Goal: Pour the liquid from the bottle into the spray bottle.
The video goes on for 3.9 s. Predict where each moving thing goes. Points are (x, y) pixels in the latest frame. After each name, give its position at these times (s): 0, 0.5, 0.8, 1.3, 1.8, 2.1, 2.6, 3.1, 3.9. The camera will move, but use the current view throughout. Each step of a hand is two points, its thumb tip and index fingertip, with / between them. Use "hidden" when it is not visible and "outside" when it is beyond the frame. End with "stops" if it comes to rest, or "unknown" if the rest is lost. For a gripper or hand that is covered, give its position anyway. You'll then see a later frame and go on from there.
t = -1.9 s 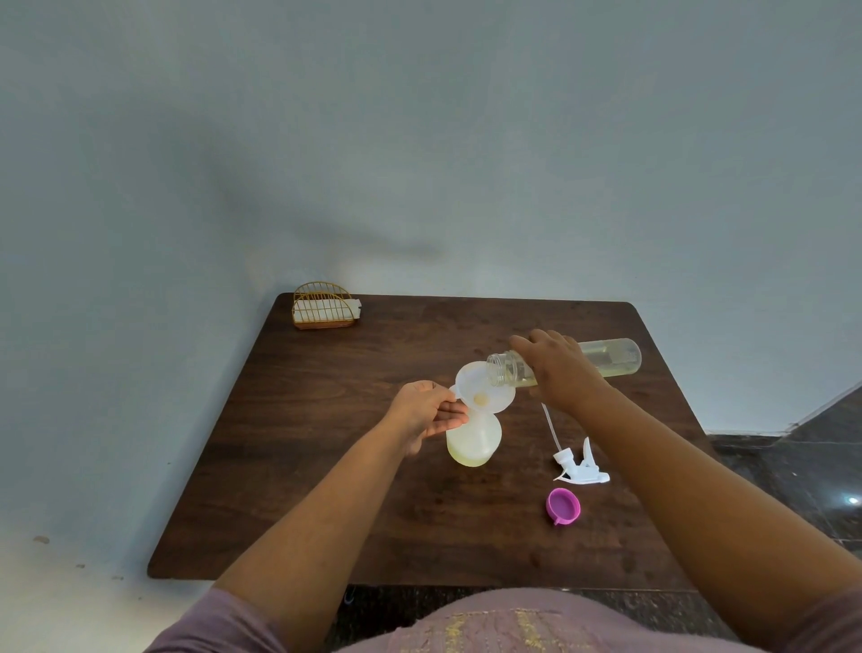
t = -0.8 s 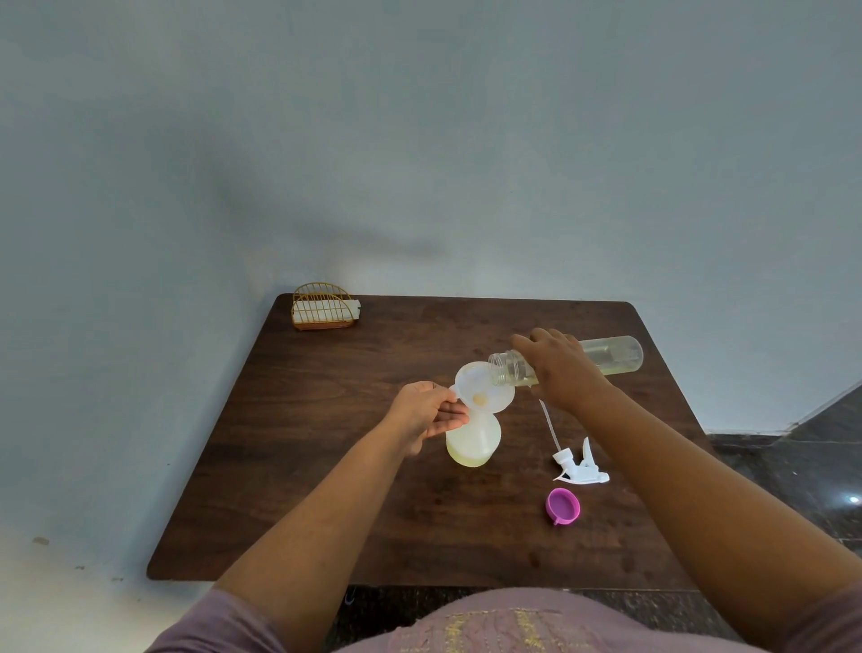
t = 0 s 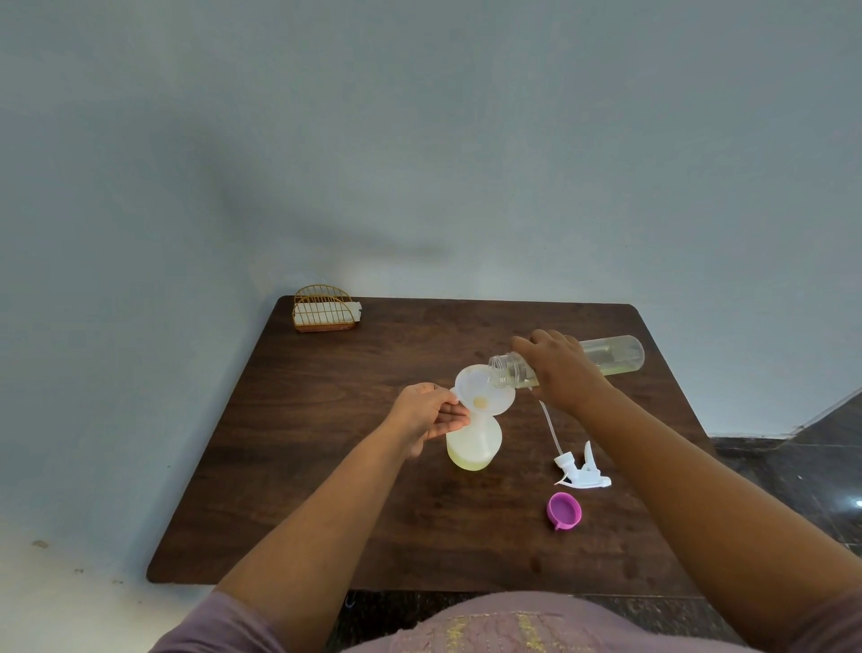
clear plastic bottle: (567, 362) (567, 361) (568, 361) (569, 362) (565, 365) (559, 371) (552, 375) (555, 373) (554, 451)
left hand: (455, 397)/(460, 400) (457, 398)/(460, 401) (457, 398)/(460, 401) (456, 398)/(460, 402) (456, 394)/(460, 400) (454, 395)/(459, 402) (455, 395)/(458, 401) (451, 390)/(452, 393) (439, 437)/(414, 414)
right hand: (528, 384)/(513, 348) (528, 383)/(512, 347) (530, 381)/(513, 349) (530, 382)/(515, 348) (529, 385)/(514, 346) (523, 390)/(518, 355) (524, 372)/(521, 329) (532, 370)/(531, 329) (530, 447)/(541, 399)

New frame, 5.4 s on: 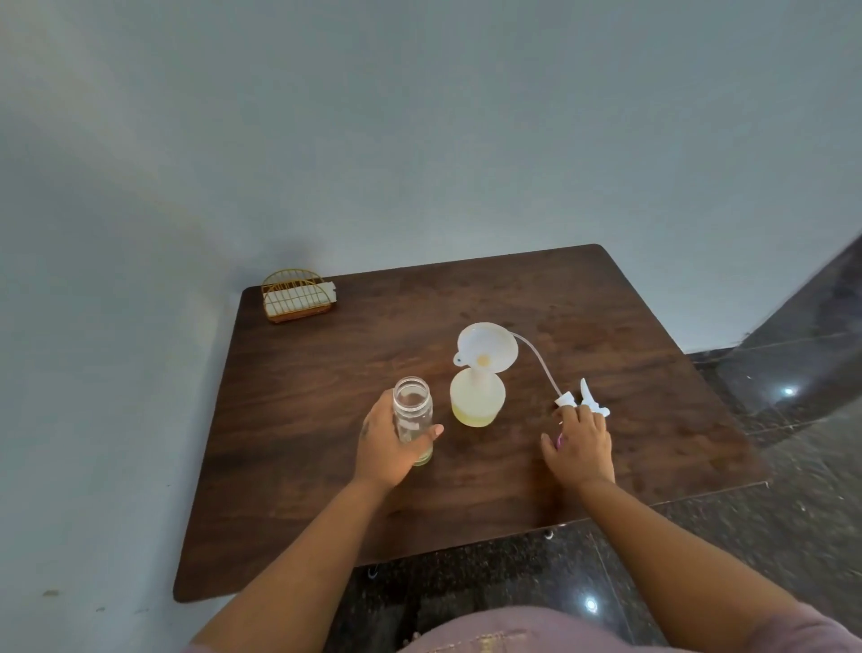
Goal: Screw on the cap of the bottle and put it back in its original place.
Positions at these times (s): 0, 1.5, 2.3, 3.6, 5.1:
clear plastic bottle: (414, 423) (392, 432) stops
purple bottle cap: (562, 440) (410, 389) (388, 406) (388, 401) (386, 397)
left hand: (441, 430)/(418, 397) (414, 422)/(403, 391) (408, 429)/(395, 400) stops
right hand: (546, 435)/(556, 423) (399, 417)/(398, 376) (400, 419)/(353, 377) (371, 421)/(364, 367) (362, 411)/(389, 390)

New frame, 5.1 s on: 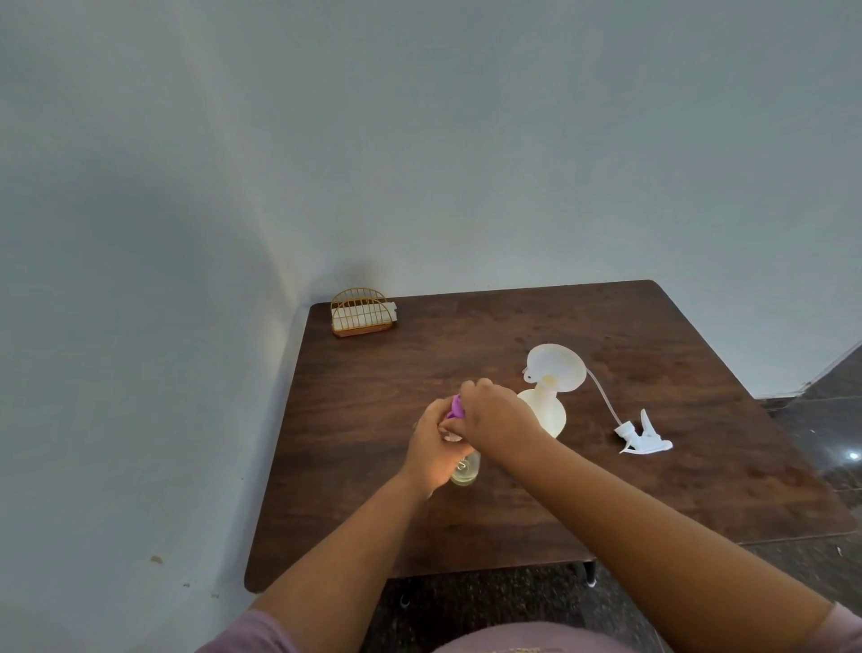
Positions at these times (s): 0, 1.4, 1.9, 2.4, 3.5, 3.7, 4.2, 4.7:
clear plastic bottle: (463, 447) (461, 446) (461, 447) (463, 446) (452, 343) (446, 301) (432, 272) (432, 275)
purple bottle cap: (459, 407) (458, 407) (458, 412) (459, 409) (452, 292) (445, 258) (429, 235) (430, 242)
left hand: (477, 444)/(470, 407) (459, 439)/(462, 408) (475, 442)/(465, 410) (465, 445)/(467, 415) (471, 333)/(451, 315) (456, 301)/(443, 285) (438, 269)/(421, 258) (438, 272)/(422, 260)
right hand: (440, 416)/(464, 400) (445, 409)/(457, 389) (470, 427)/(451, 389) (445, 407)/(458, 383) (444, 313)/(446, 285) (436, 277)/(439, 255) (426, 254)/(422, 233) (430, 258)/(424, 238)

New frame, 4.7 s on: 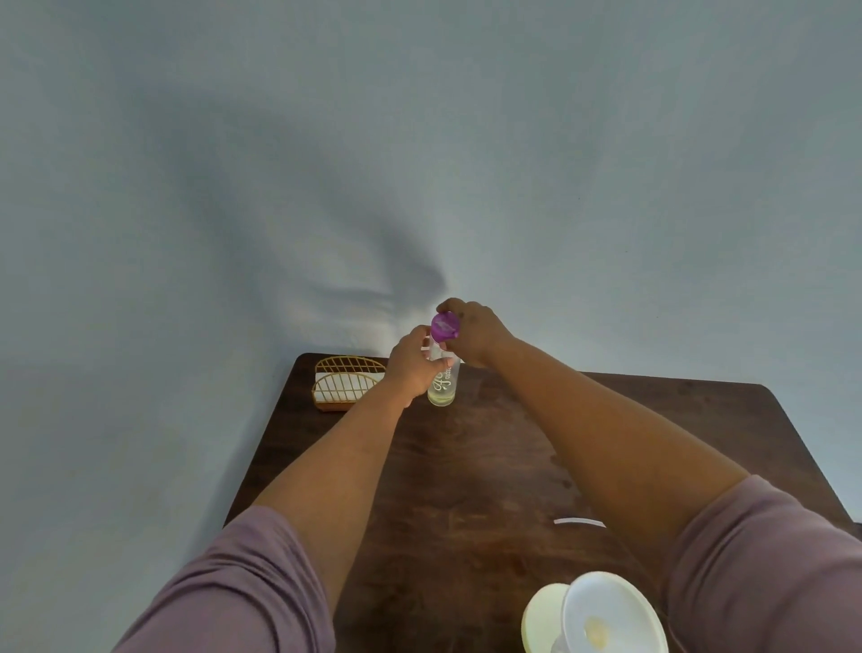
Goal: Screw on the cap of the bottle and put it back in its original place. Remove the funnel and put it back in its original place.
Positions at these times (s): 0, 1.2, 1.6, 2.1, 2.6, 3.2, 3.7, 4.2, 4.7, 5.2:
white plastic funnel: (612, 622) (612, 622) (610, 625) (624, 601) (616, 607) (617, 626) (617, 600) (602, 518) (560, 406) (500, 390)
left hand: (453, 360)/(435, 335) (547, 596)/(524, 552) (565, 632)/(560, 596) (569, 606)/(567, 576) (563, 609)/(564, 581) (569, 626)/(566, 598) (563, 623)/(576, 609) (552, 550)/(566, 542) (497, 456)/(505, 453) (491, 447)/(496, 443)
right hand: (444, 341)/(441, 308) (638, 554)/(636, 533) (658, 641)/(650, 607) (697, 612)/(684, 565) (686, 620)/(675, 574) (681, 641)/(673, 592) (687, 638)/(654, 610) (640, 558)/(621, 537) (598, 400)/(593, 398) (509, 374)/(507, 372)

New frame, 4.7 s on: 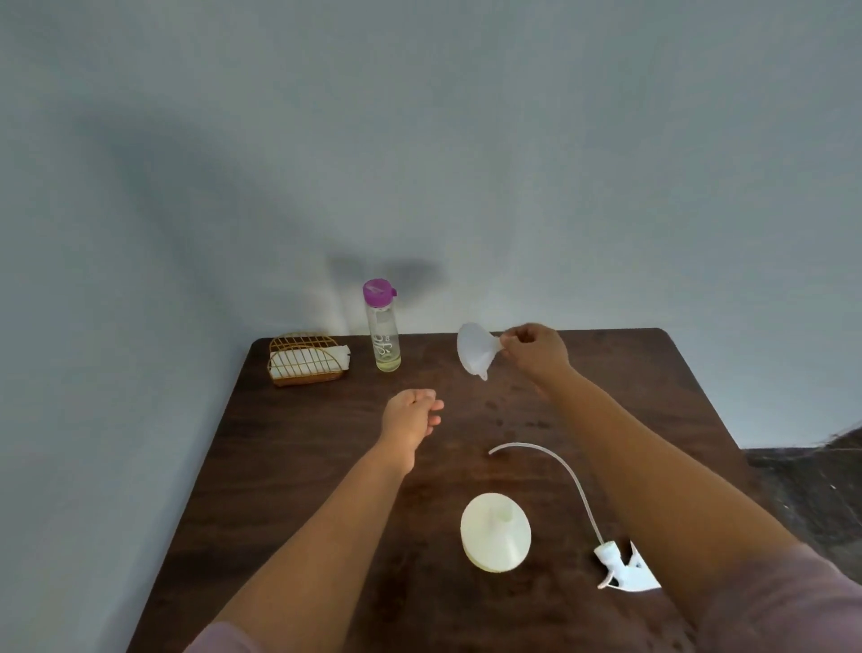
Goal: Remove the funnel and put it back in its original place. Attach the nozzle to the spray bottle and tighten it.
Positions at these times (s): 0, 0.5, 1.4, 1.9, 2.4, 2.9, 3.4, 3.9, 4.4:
white plastic funnel: (478, 349) (438, 351) (444, 357) stops
white spray nozzle with tube: (628, 570) (628, 570) (628, 570) (628, 570) (618, 564) (611, 549) (667, 581) (634, 530) (554, 477)
left hand: (428, 394)/(436, 392) (428, 394)/(431, 389) (435, 420)/(437, 418) (464, 488)/(474, 476) (484, 532)/(479, 473) (469, 535)/(473, 473) (490, 459)/(468, 391) (486, 477)/(493, 462) (493, 480)/(487, 461)
right hand: (508, 340)/(504, 339) (445, 336)/(444, 336) (515, 373)/(514, 359) (605, 554)/(627, 529) (601, 585)/(622, 561) (589, 560)/(613, 540) (648, 611)/(675, 574) (604, 560)/(645, 525) (547, 583)/(571, 520)

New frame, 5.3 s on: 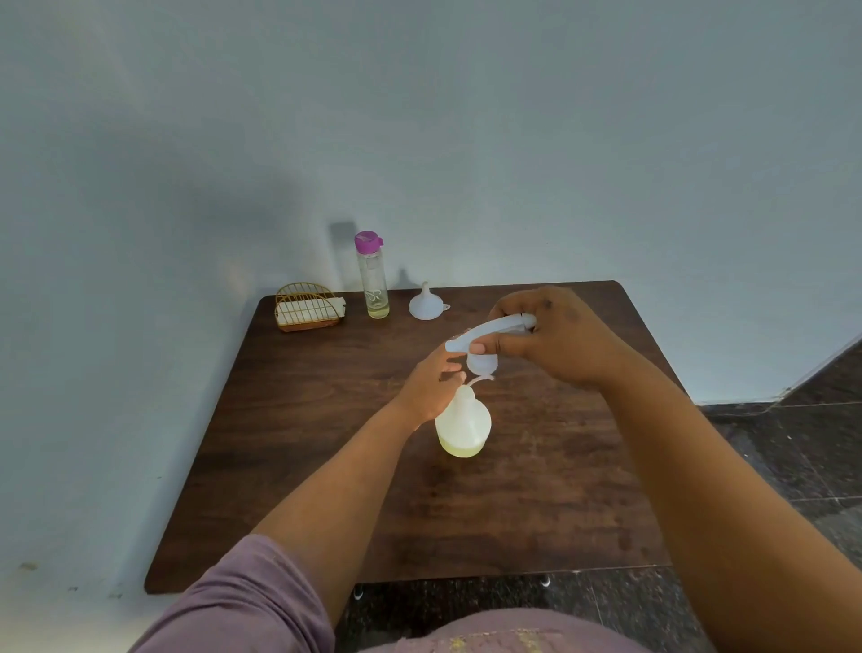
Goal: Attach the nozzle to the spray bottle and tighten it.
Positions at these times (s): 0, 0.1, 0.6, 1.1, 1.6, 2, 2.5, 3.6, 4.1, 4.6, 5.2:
white spray nozzle with tube: (488, 339) (480, 339) (478, 357) (468, 381) (461, 381) (461, 375) (466, 383) (451, 388) (459, 366) (464, 372) hidden
left hand: (458, 373)/(459, 348) (459, 377)/(467, 360) (469, 402)/(463, 380) (470, 402)/(460, 381) (472, 404)/(458, 383) (463, 410)/(463, 395) (471, 404)/(467, 389) (472, 414)/(453, 401) (468, 413)/(453, 391) stops
right hand: (475, 338)/(484, 327) (471, 339)/(477, 319) (471, 357)/(470, 346) (468, 384)/(465, 369) (468, 384)/(465, 377) (468, 382)/(474, 381) (458, 389)/(469, 358) (456, 393)/(463, 382) (460, 389)/(492, 364) (444, 400)/(479, 333) (464, 393)/(460, 384)

